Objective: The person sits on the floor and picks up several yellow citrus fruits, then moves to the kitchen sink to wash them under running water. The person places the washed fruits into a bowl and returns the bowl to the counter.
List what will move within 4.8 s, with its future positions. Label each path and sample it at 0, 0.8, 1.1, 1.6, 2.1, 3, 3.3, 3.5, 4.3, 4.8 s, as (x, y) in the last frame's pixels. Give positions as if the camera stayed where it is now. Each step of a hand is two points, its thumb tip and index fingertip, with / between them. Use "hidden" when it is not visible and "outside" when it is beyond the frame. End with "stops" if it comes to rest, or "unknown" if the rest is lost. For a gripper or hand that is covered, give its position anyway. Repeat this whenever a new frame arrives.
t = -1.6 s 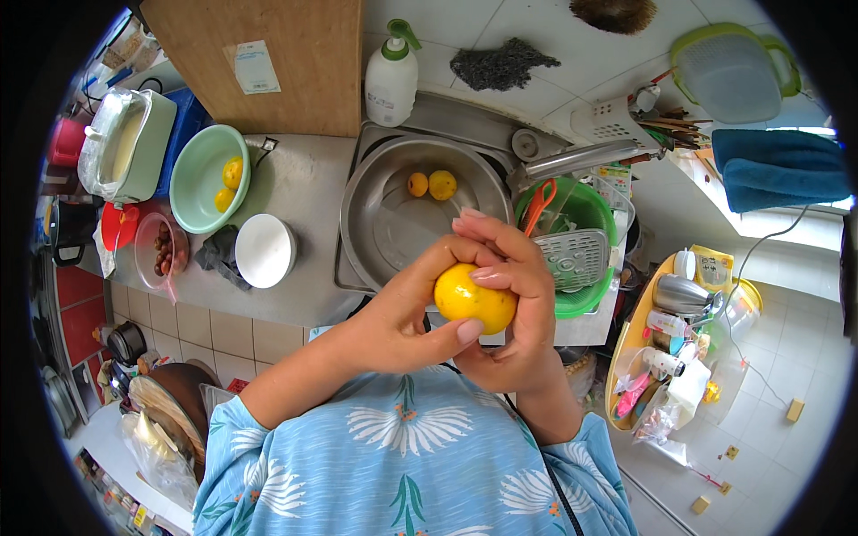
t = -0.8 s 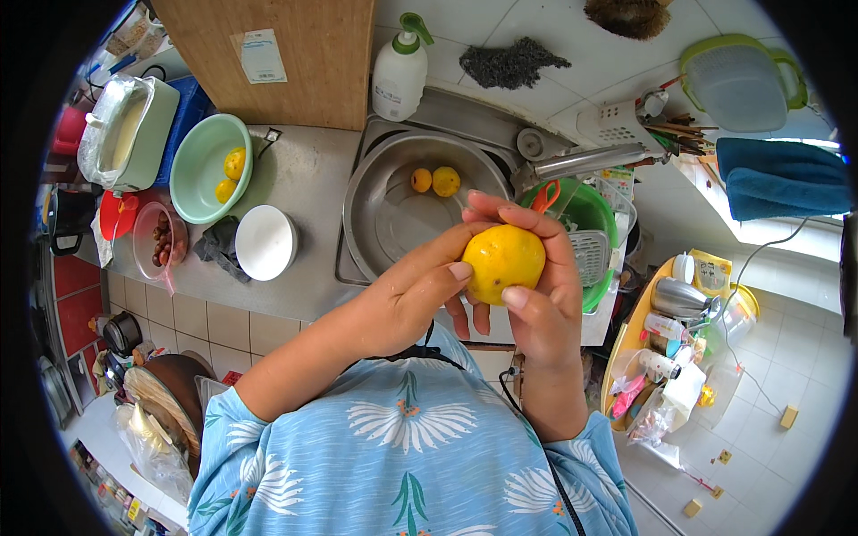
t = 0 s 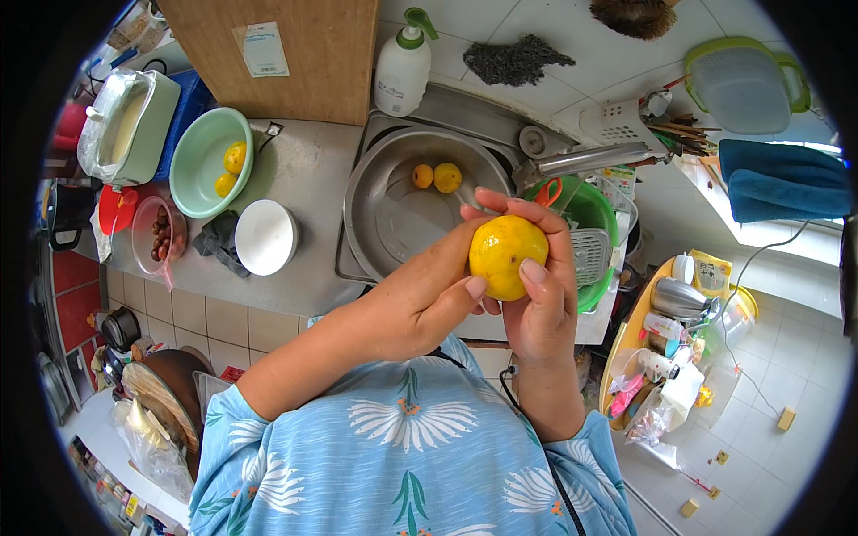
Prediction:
large yellow citrus fruit: (508, 257) (506, 262) (504, 265) (502, 266) (475, 264) (485, 273) (486, 275) (487, 273) (481, 269) (481, 282)
left hand: (485, 283)/(506, 240) (475, 282)/(500, 229) (487, 280)/(505, 231) (483, 298)/(496, 226) (440, 213)/(486, 220) (456, 227)/(485, 235) (455, 228)/(488, 237) (457, 227)/(489, 236) (446, 213)/(494, 229) (452, 230)/(496, 242)
right hand: (525, 263)/(513, 203) (522, 272)/(514, 206) (511, 284)/(516, 215) (504, 286)/(512, 224) (461, 308)/(488, 214) (494, 308)/(482, 217) (492, 304)/(480, 218) (496, 306)/(484, 217) (504, 300)/(493, 220) (525, 297)/(488, 233)

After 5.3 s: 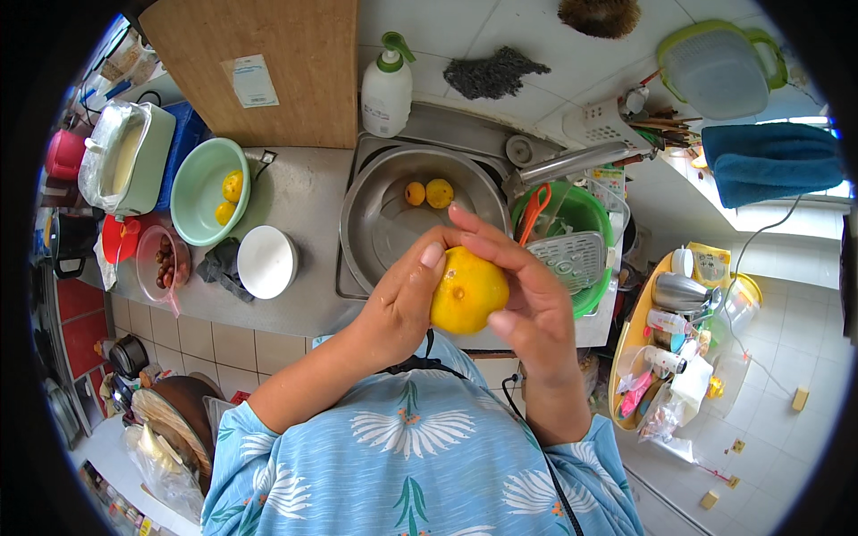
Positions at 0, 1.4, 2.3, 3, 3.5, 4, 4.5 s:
large yellow citrus fruit: (469, 291) (489, 267) (386, 240) (391, 240) (450, 230) (403, 236) (380, 237)
left hand: (435, 243)/(478, 250) (462, 299)/(475, 218) (374, 226)/(383, 222) (385, 219)/(393, 227) (433, 215)/(442, 203) (385, 218)/(402, 218) (381, 224)/(381, 221)
right hand: (493, 316)/(467, 237) (512, 284)/(478, 215) (455, 225)/(447, 226) (417, 227)/(408, 231) (463, 210)/(448, 199) (438, 245)/(431, 243) (418, 220)/(407, 226)

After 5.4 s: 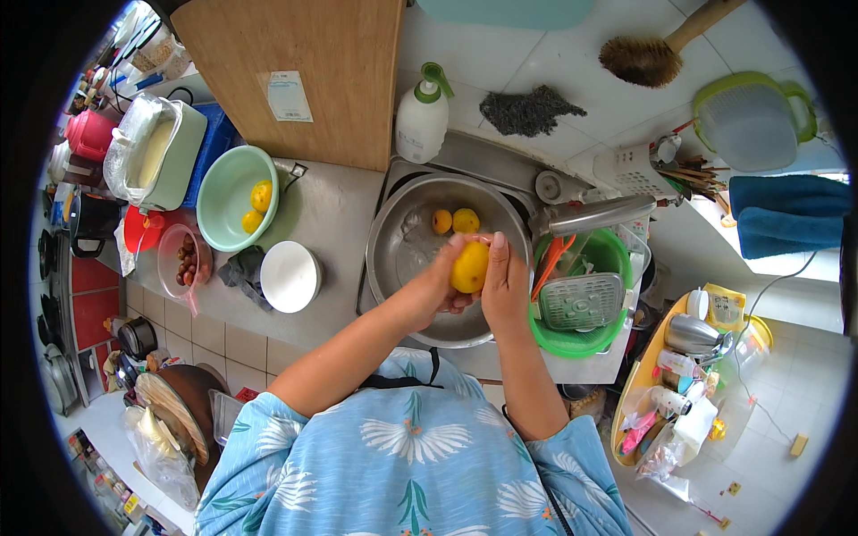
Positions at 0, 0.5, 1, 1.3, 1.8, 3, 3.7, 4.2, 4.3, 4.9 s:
large yellow citrus fruit: (471, 267) (468, 260) (453, 259) (339, 209) (254, 213) stops
large yellow citrus fruit: (465, 221) (465, 221) (465, 221) (465, 221) (465, 221) (414, 263) (462, 279) (465, 290) (467, 288) (429, 281)
left hand: (458, 232)/(484, 268) (438, 235)/(469, 271) (422, 317)/(413, 316) (425, 315)/(425, 309) (423, 310)/(422, 301) (404, 247)/(418, 247) (468, 266)/(473, 251) (461, 264)/(483, 267) (451, 259)/(477, 264) (423, 257)/(440, 267)
right hand: (491, 241)/(472, 238) (481, 258)/(486, 233) (450, 266)/(453, 254) (343, 220)/(342, 199) (332, 217)/(316, 202) (449, 255)/(433, 256) (472, 281)/(477, 251) (476, 286)/(476, 258) (469, 293)/(468, 262) (470, 264)/(464, 255)

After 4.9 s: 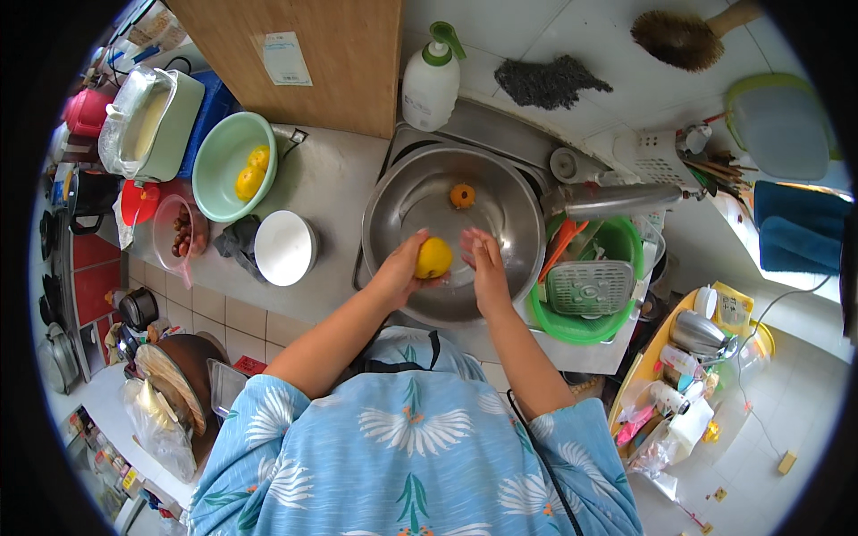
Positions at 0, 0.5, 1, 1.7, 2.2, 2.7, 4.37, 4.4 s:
large yellow citrus fruit: (432, 257) (413, 234) (446, 240) (420, 249) (414, 237) (473, 231) stops
left hand: (426, 232)/(444, 243) (402, 214)/(418, 215) (444, 215)/(454, 221) (418, 227)/(423, 225) (413, 216)/(419, 220) (467, 218)/(476, 210) (467, 225)/(462, 230) (470, 229)/(462, 229)
right hand: (476, 241)/(471, 231) (455, 223)/(445, 226) (455, 258)/(459, 244) (490, 228)/(489, 220) (446, 224)/(435, 225) (496, 208)/(473, 206) (503, 221)/(484, 217) (500, 222)/(484, 216)

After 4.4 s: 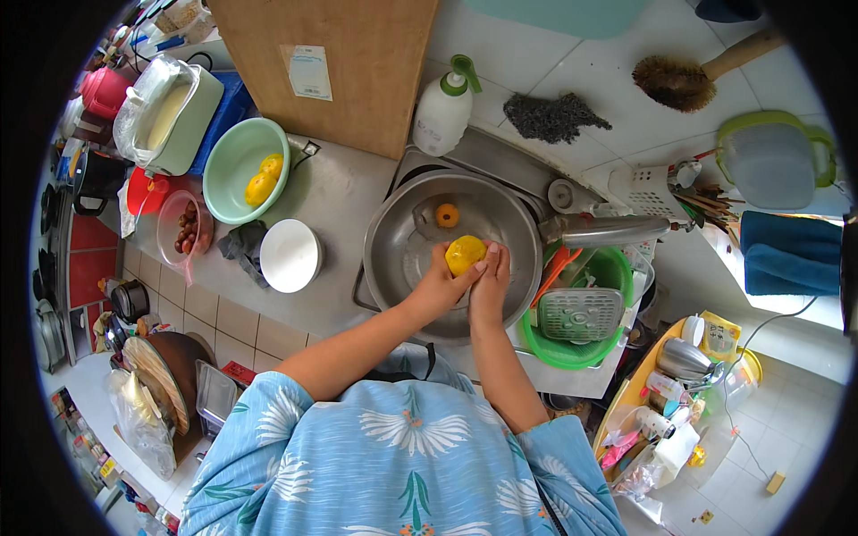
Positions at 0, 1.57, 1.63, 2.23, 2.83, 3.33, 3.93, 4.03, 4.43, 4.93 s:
large yellow citrus fruit: (465, 256) (399, 225) (390, 217) (354, 187) stops
small orange citrus fruit: (446, 216) (446, 248) (445, 252) (439, 250) (404, 250) (406, 252) (477, 247) (484, 250) (499, 280) (491, 283)
left hand: (469, 251)/(461, 252) (414, 257)/(400, 225) (397, 230)/(378, 208) (444, 246)/(441, 229) (409, 245)/(414, 246) (412, 241)/(418, 248) (480, 237)/(493, 244) (472, 232)/(489, 261) (499, 267)/(511, 269) (461, 243)/(488, 281)
right hand: (498, 246)/(482, 239) (443, 248)/(444, 230) (444, 256)/(447, 238) (433, 270)/(444, 239) (438, 248)/(427, 247) (440, 245)/(429, 251) (497, 240)/(479, 237) (484, 257)/(484, 233) (524, 262)/(500, 251) (482, 279)/(487, 249)

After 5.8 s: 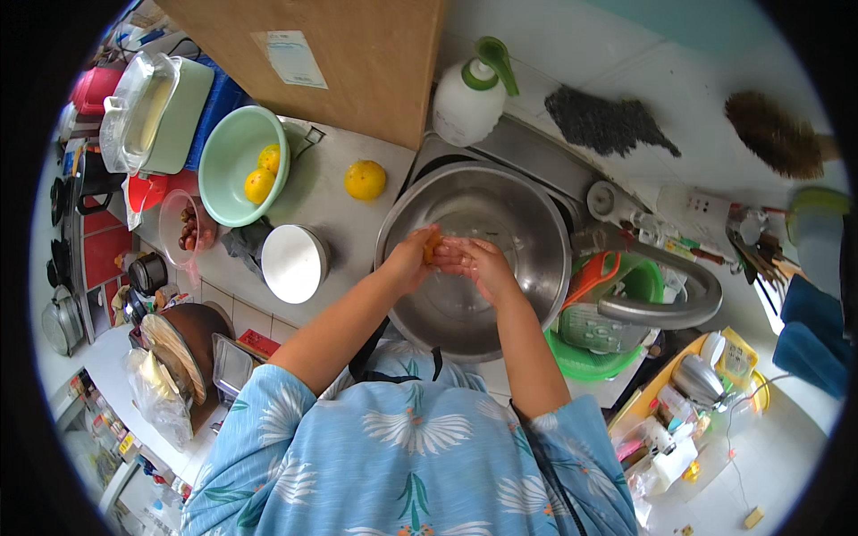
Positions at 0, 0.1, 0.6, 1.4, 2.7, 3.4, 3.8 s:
small orange citrus fruit: (432, 248) (446, 246) (438, 272) (478, 242) hidden (361, 257) (361, 257)
left hand: (429, 229)/(439, 226) (449, 232)/(457, 232) (432, 244)/(446, 251) (439, 257)/(452, 250) (429, 318)/(437, 308) (425, 312)/(431, 302) (412, 303)/(416, 282)
right hand: (467, 238)/(450, 237) (484, 258)/(469, 251) (507, 280)/(498, 267) (466, 250)/(484, 219) (385, 193)/(376, 157) (379, 227)/(367, 206) (509, 279)/(518, 259)

